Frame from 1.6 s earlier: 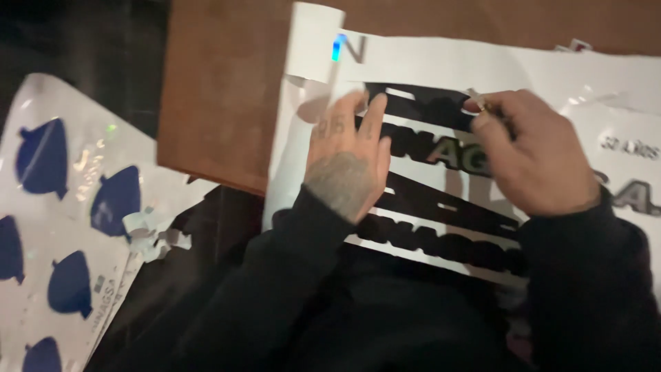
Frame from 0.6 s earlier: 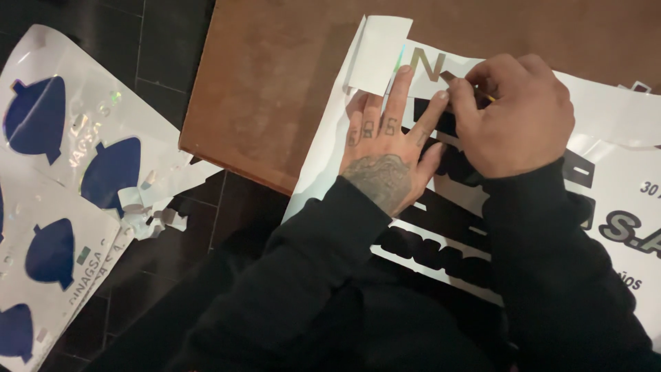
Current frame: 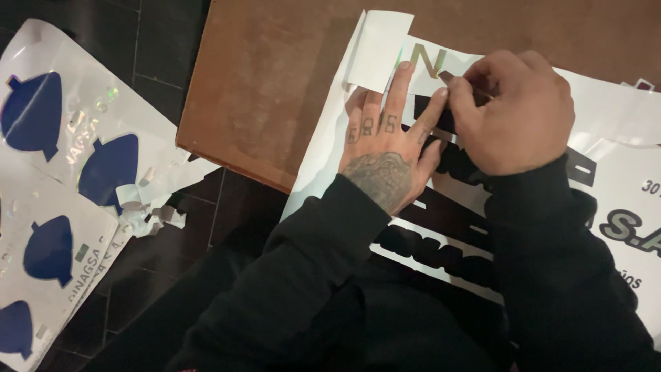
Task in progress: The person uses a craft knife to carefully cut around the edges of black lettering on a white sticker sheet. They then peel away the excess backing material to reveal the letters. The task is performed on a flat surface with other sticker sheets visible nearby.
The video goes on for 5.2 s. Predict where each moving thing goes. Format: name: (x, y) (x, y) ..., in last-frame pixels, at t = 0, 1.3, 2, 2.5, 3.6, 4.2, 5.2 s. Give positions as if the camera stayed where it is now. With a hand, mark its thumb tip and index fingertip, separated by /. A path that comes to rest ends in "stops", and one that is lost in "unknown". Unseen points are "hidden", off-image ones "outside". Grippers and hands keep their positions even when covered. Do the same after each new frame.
yellow craft knife: (473, 91) (461, 87) (502, 114) (533, 218) (485, 184) (482, 184) (478, 181)
holographic letter N: (429, 60) (412, 67) (478, 93) (504, 164) (458, 144) stops
left hand: (436, 141)/(444, 87) (437, 148)/(432, 103) (439, 141)/(446, 92) (418, 187)/(425, 132) (418, 188)/(416, 133) (417, 190)/(415, 135) (430, 189)/(460, 154)
right hand: (457, 77)/(477, 84) (432, 73)/(462, 73) (487, 113)/(501, 125) (517, 218)/(525, 198) (485, 188)/(489, 171) stops

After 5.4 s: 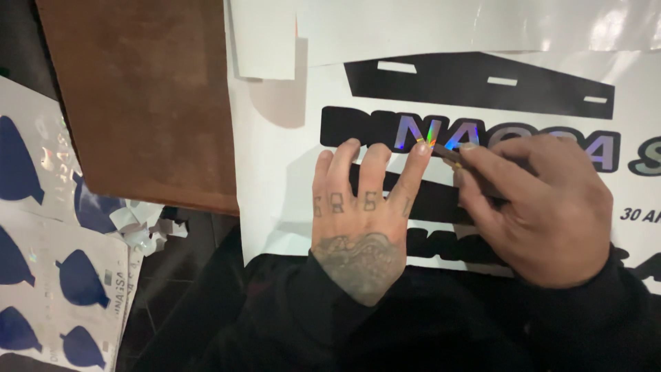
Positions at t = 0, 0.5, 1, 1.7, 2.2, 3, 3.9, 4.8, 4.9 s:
yellow craft knife: (461, 164) (484, 138) (498, 121) (498, 124) (495, 113) (488, 122) outside (405, 7) (412, 8)
holographic letter I: (313, 37) (313, 37) (313, 37) (313, 37) (313, 37) (313, 37) (313, 37) (340, 25) (343, 27)
long white backing strip: (485, 24) (485, 24) (485, 24) (485, 24) (485, 24) (485, 24) (581, 20) (543, 20) (543, 20)
left hand: (401, 192)/(424, 143) (394, 200)/(421, 147) (398, 190)/(416, 154) (391, 185)/(375, 136) (392, 188)/(377, 137) (392, 185)/(376, 136) (378, 109)/(351, 48) (376, 105)/(360, 46) (376, 108)/(359, 52)
right hand: (470, 172)/(471, 148) (447, 144)/(475, 128) (448, 119)/(480, 137) (432, 131)/(479, 145) (427, 120)/(485, 142) (419, 155)/(487, 123) outside outside/(407, 6) (365, 8)/(405, 14)

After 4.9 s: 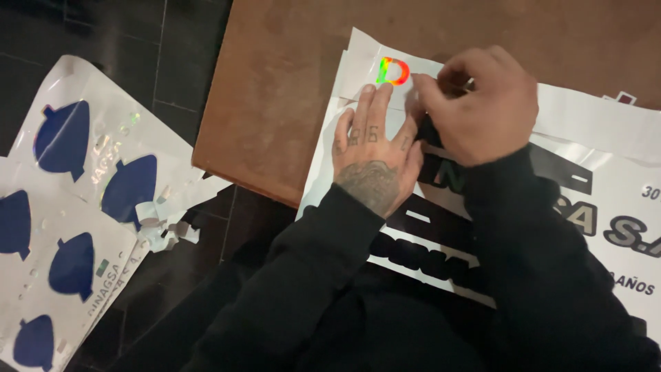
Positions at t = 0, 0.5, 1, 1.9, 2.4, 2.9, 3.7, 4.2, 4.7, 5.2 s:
yellow craft knife: (452, 85) (493, 185) (481, 193) (448, 180) (446, 179) (443, 176) (478, 155) (499, 153) (509, 108) (471, 85)
holographic letter I: (417, 81) (448, 172) (448, 172) (426, 167) (424, 167) (423, 164) (427, 169) stops
long white backing strip: (558, 112) (558, 112) (558, 112) (558, 112) (558, 112) (558, 112) (558, 112) (566, 143) (614, 142) (581, 112)
left hand: (415, 145)/(412, 106) (389, 178)/(409, 138) (401, 194)/(407, 162) (400, 196)/(402, 164) (401, 196)/(409, 166) (435, 223)/(421, 166) (430, 223)/(417, 171) (401, 171)/(411, 132) (426, 153)/(401, 105) (447, 157)/(413, 91)
right hand: (424, 79)/(448, 87) (479, 184)/(483, 167) (469, 197)/(480, 180) (450, 188)/(454, 169) (449, 190)/(451, 170) (449, 187)/(450, 169) (437, 167)/(474, 153) (480, 148)/(491, 131) (517, 115)/(528, 107) (451, 73)/(471, 76)

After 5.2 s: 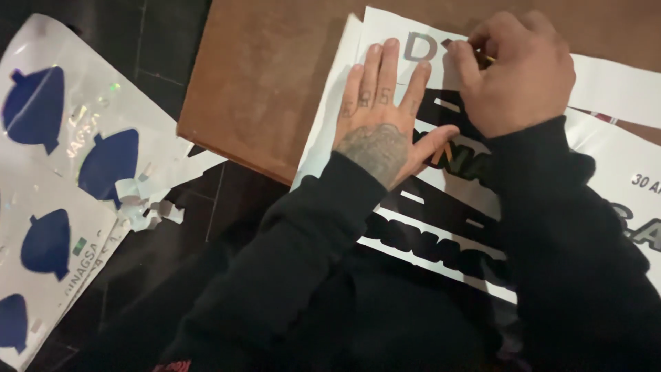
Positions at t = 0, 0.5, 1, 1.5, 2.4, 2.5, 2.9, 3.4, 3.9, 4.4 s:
yellow craft knife: (481, 56) (476, 61) (471, 60) (486, 82) (451, 156) (450, 156) (447, 155) stops
holographic letter D: (420, 48) (420, 48) (417, 50) (439, 74) (414, 140) stops
long white backing strip: (589, 85) (569, 84) stops
left hand: (452, 130)/(422, 61) (456, 136)/(437, 68) (453, 140)/(438, 74) (425, 129)/(420, 73) (376, 159)/(389, 124) (376, 160)/(390, 123) (378, 161)/(388, 125) (377, 161)/(390, 125) (427, 196)/(398, 122) (432, 198)/(395, 115)
right hand: (462, 42)/(482, 46) (456, 47)/(476, 49) (437, 50)/(464, 59) (461, 76)/(480, 92) (448, 161)/(457, 146) (446, 160)/(455, 145) (445, 161)/(453, 144) (445, 161)/(451, 147) (443, 159)/(449, 144) (445, 155)/(451, 144)

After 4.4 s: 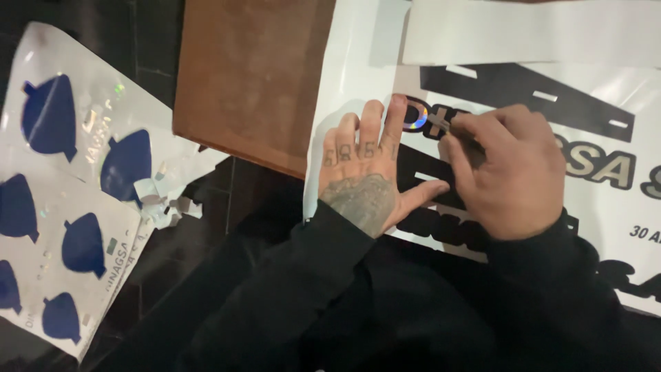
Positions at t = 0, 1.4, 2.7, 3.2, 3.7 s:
yellow craft knife: (454, 131) (481, 89) (533, 70) (490, 77) (535, 69)
holographic letter D: (412, 115) (439, 120) stops
left hand: (440, 182)/(391, 93) (428, 179)/(397, 114) (457, 152)/(406, 86) (442, 146)/(399, 84) (447, 143)/(403, 75)
right hand: (453, 136)/(459, 123) (429, 113)/(484, 109) (498, 76)/(493, 94) (452, 101)/(481, 102) (493, 91)/(539, 90)

